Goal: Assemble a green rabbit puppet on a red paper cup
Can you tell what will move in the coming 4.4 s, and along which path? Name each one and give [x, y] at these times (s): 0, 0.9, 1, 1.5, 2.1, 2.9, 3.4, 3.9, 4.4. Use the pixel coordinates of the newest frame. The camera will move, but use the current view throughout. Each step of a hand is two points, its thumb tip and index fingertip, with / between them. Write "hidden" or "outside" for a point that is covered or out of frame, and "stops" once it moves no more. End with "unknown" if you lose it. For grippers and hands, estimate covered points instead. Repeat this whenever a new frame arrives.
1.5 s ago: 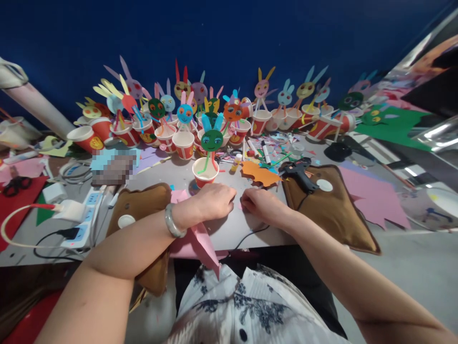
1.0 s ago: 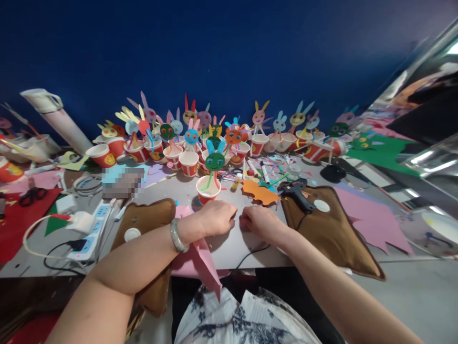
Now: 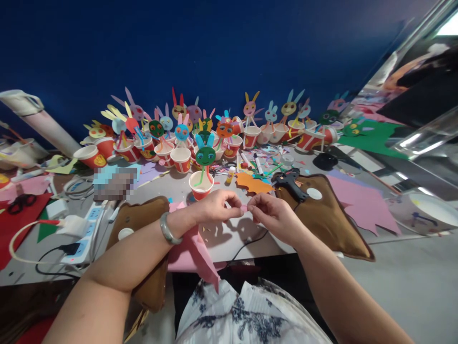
small pink paper cutout: [243, 208] [242, 207] [241, 207] [242, 209] [243, 205] [246, 202] [249, 205] [250, 211] [225, 208]
left hand: [247, 212]/[239, 211] [243, 207]/[237, 208] [242, 208]/[238, 208] [239, 209]/[236, 210] [246, 207]/[237, 206] [242, 203]/[237, 203] [245, 205]/[241, 206] [248, 210]/[241, 212] [182, 139]/[186, 158]
right hand: [248, 206]/[249, 211] [244, 204]/[243, 211] [243, 205]/[244, 211] [242, 206]/[246, 213] [272, 193]/[268, 196] unknown

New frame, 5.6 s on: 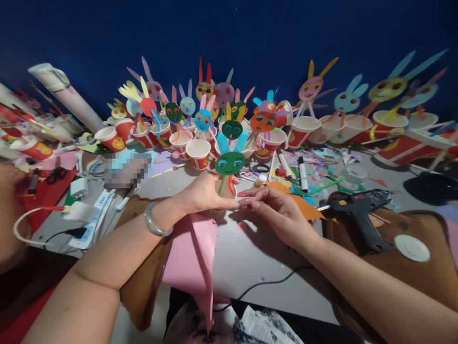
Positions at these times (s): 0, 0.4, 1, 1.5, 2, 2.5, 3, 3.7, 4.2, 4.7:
red paper cup with green rabbit puppet: [225, 188] [224, 193] [222, 194] [224, 196] [226, 200] [224, 205] [228, 209] [230, 200] stops
small pink paper cutout with markings: [247, 194] [250, 194] [253, 197] [254, 198] [251, 201] [245, 205] [248, 210] [256, 201] [252, 201] [252, 204]
left hand: [239, 204]/[237, 185] [238, 205]/[236, 188] [232, 205]/[234, 188] [237, 209]/[236, 191] [247, 210]/[240, 196] [248, 206]/[239, 205] [246, 212]/[238, 211] [242, 218]/[238, 196] [247, 215]/[241, 195] [248, 218]/[242, 199]
right hand: [253, 199]/[257, 204] [255, 201]/[258, 205] [254, 199]/[257, 201] [254, 198]/[262, 203] [253, 202]/[260, 207] [244, 211]/[249, 211] [243, 208]/[254, 211] [259, 201]/[264, 206] [254, 202]/[260, 208] [253, 202]/[256, 205]

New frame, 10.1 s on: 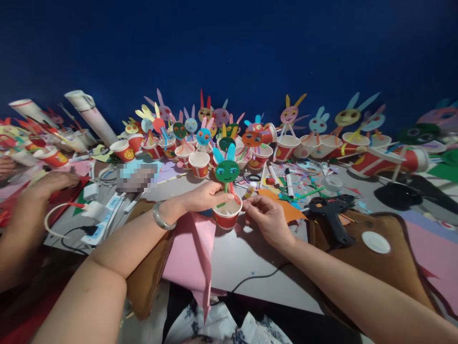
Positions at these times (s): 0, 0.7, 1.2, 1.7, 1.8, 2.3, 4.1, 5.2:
red paper cup with green rabbit puppet: [227, 204] [222, 197] [222, 203] [222, 207] [221, 207] [223, 207] [225, 210] [229, 213]
left hand: [236, 196]/[231, 200] [229, 186]/[225, 192] [230, 193]/[226, 198] [230, 199]/[227, 201] [230, 200]/[227, 201] [229, 201]/[231, 199] [218, 205]/[218, 206] [222, 210]/[216, 210]

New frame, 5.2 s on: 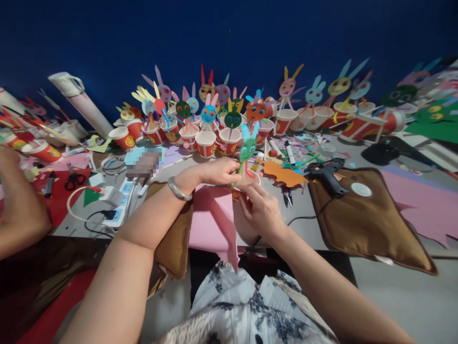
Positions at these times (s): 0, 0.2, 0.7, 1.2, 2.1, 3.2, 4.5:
small pink paper cutout: hidden hidden hidden hidden [258, 199] [269, 193] [264, 199]
left hand: [239, 178]/[233, 180] [239, 179]/[233, 182] [242, 180]/[232, 183] [243, 183]/[233, 184] [241, 186]/[242, 185] [241, 186]/[237, 183] [238, 187]/[233, 186]
right hand: [239, 193]/[235, 191] [237, 194]/[236, 192] [241, 193]/[237, 192] [241, 192]/[243, 193] [262, 196]/[261, 196] [268, 189]/[273, 194] [267, 198]/[264, 200]

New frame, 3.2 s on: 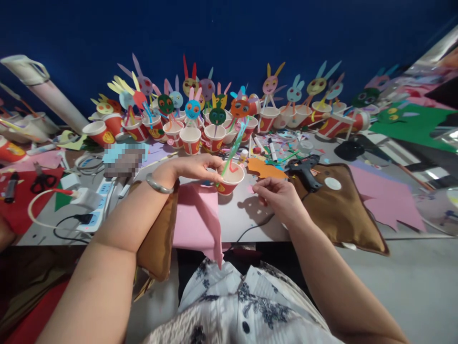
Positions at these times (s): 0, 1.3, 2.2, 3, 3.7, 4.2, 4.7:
left hand: [224, 183]/[221, 180] [221, 184]/[217, 183] [217, 191]/[228, 182] [218, 182]/[224, 176] [221, 175]/[228, 167] [222, 170]/[222, 171] [226, 173]/[221, 175]
right hand: [250, 186]/[256, 190] [249, 195]/[246, 196] [239, 192]/[234, 192] [232, 192]/[228, 195] [239, 188]/[237, 194] [239, 187]/[238, 193] [245, 185]/[243, 191]

